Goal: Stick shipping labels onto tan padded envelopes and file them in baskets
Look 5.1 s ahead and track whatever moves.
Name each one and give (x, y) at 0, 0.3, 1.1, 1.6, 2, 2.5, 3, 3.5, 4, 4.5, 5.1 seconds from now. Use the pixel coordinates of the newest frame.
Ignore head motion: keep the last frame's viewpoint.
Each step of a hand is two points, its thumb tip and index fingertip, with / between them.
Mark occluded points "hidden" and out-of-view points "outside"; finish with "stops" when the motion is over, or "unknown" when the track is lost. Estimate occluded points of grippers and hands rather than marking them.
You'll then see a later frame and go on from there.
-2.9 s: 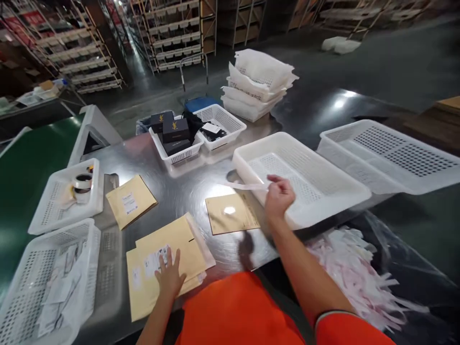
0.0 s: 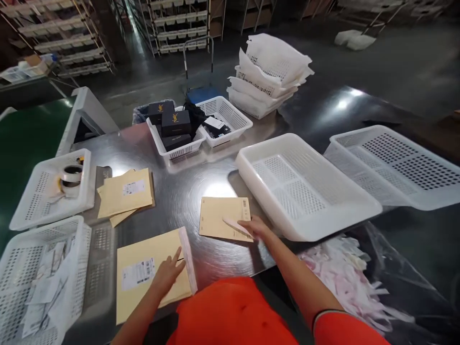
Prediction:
tan padded envelope with shipping label: (153, 272) (156, 266) (164, 263) (157, 276) (177, 260) (172, 263) (170, 263) (166, 266) (169, 267) (169, 265) (131, 208)
small tan printed envelope: (225, 218) (215, 230) (216, 251) (204, 252) hidden hidden hidden hidden hidden hidden hidden
white-pink adhesive backing strip: (236, 227) (242, 265) (238, 268) (235, 271) hidden hidden hidden hidden hidden hidden hidden
white-pink adhesive backing strip: (188, 259) (188, 259) hidden hidden hidden (197, 236) (228, 227) (212, 213) (201, 203) (225, 234) (225, 234)
left hand: (172, 275)/(186, 265) (180, 262)/(185, 260) (189, 263)/(192, 267) (194, 257)/(195, 260) (203, 253)/(207, 252) (177, 275)/(181, 252) (184, 272)/(184, 253) (185, 270)/(182, 245) (186, 269)/(176, 246) (167, 270)/(150, 263) (121, 242)/(128, 235)
right hand: (238, 221)/(240, 219) (233, 235)/(231, 228) (229, 248)/(223, 243) (212, 248)/(207, 244) unknown

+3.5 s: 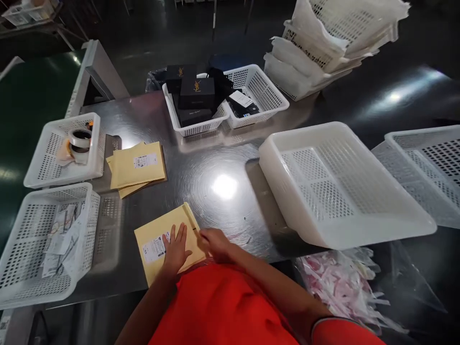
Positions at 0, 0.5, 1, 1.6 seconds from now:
tan padded envelope with shipping label: (170, 242) (172, 242) (172, 242) (140, 185)
white-pink adhesive backing strip: (224, 201) (212, 189) (233, 223) (233, 223)
left hand: (187, 249)/(187, 226) (188, 248)/(181, 226) (170, 247)/(154, 237) (129, 216)/(136, 210)
right hand: (202, 237)/(203, 239) (184, 205)/(184, 205) (207, 252)/(207, 251) (232, 237)/(229, 240)

